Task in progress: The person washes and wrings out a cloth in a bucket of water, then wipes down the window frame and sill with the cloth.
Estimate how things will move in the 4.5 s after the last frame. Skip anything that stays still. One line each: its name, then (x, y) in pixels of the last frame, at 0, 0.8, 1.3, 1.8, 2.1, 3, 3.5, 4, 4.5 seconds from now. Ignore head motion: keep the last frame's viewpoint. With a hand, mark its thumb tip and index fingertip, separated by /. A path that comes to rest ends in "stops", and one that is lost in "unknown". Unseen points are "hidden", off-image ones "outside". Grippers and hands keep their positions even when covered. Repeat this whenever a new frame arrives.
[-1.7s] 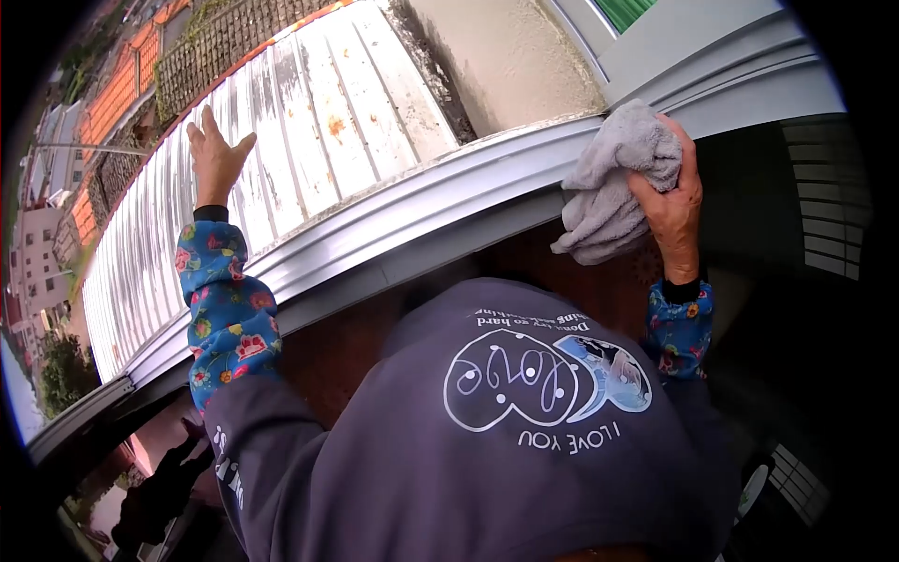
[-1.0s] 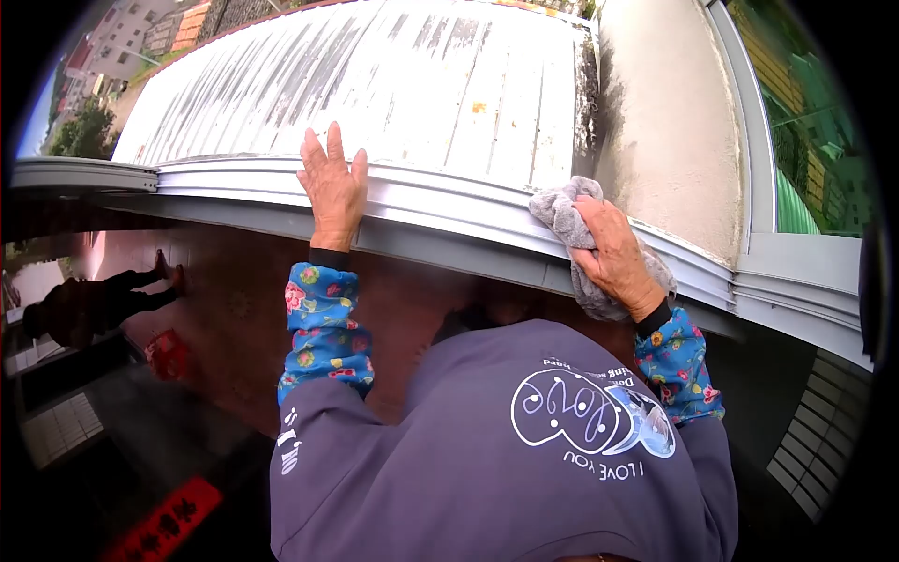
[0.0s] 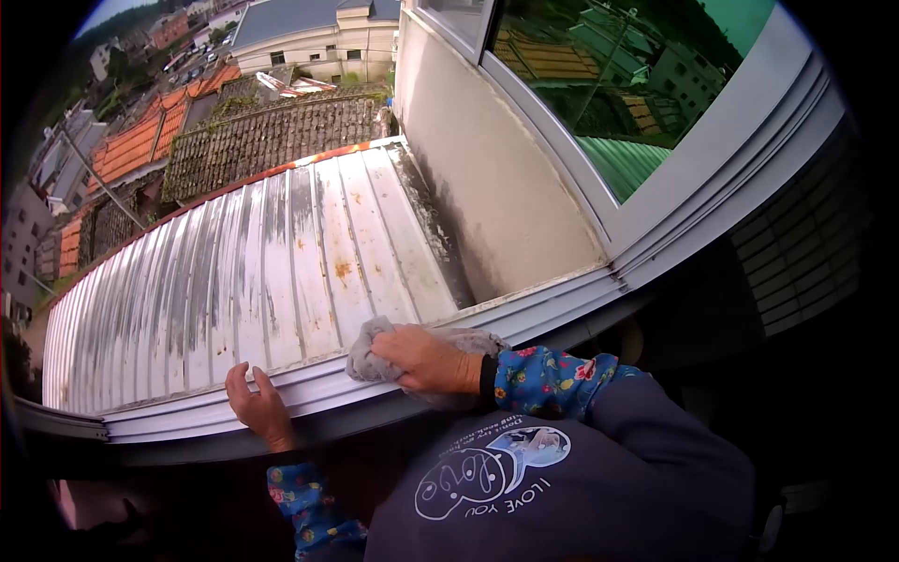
grey cloth: (385, 354) (551, 304) (591, 284) stops
right hand: (405, 374)/(380, 349) (553, 311)/(558, 282) (595, 279)/(601, 255) stops

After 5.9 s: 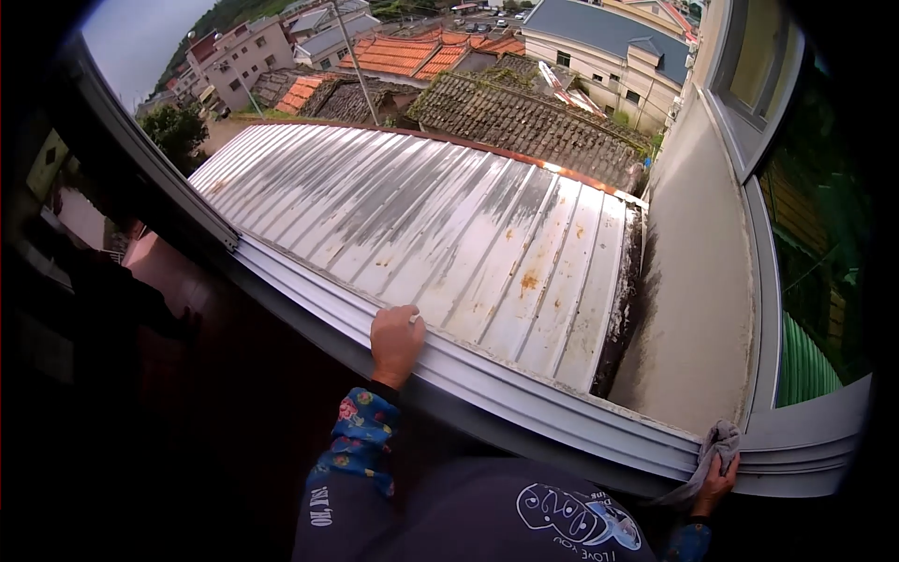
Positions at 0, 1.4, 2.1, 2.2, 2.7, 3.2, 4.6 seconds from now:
grey cloth: (715, 455) (711, 454) (705, 452) (704, 451) (698, 461) (705, 451) outside
left hand: (417, 319)/(415, 311) (420, 322)/(417, 313) (415, 318)/(412, 310) (415, 318)/(412, 307) (390, 417)/(366, 393) (376, 497)/(379, 494) (381, 515)/(382, 510)
right hand: (720, 457)/(734, 447) (717, 456)/(733, 447) (712, 451)/(734, 438) (709, 451)/(732, 438) (711, 449)/(726, 447) (722, 449)/(733, 447) outside

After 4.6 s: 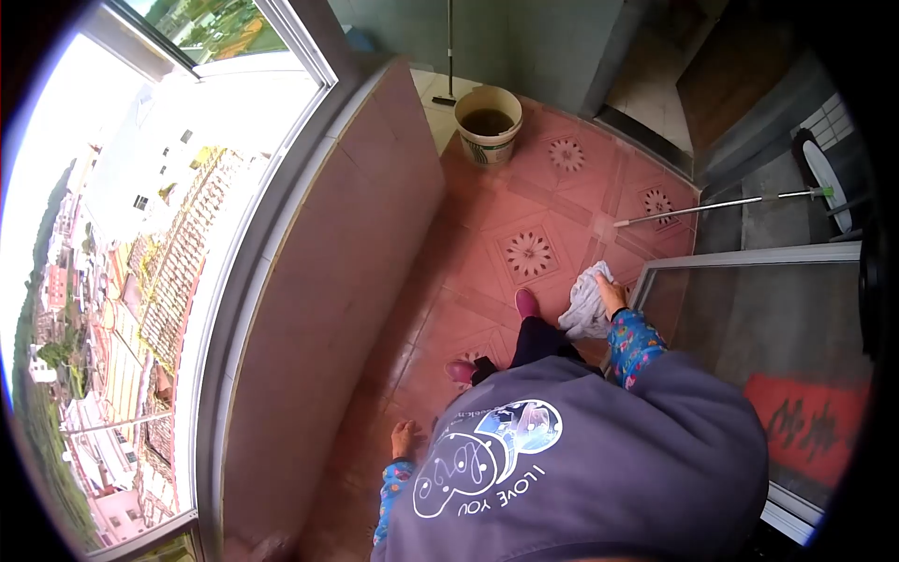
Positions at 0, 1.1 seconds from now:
grey cloth: (587, 302) (599, 198)
left hand: (410, 419)/(411, 417) (450, 279)/(449, 285)
right hand: (597, 272)/(602, 282) (598, 188)/(604, 193)

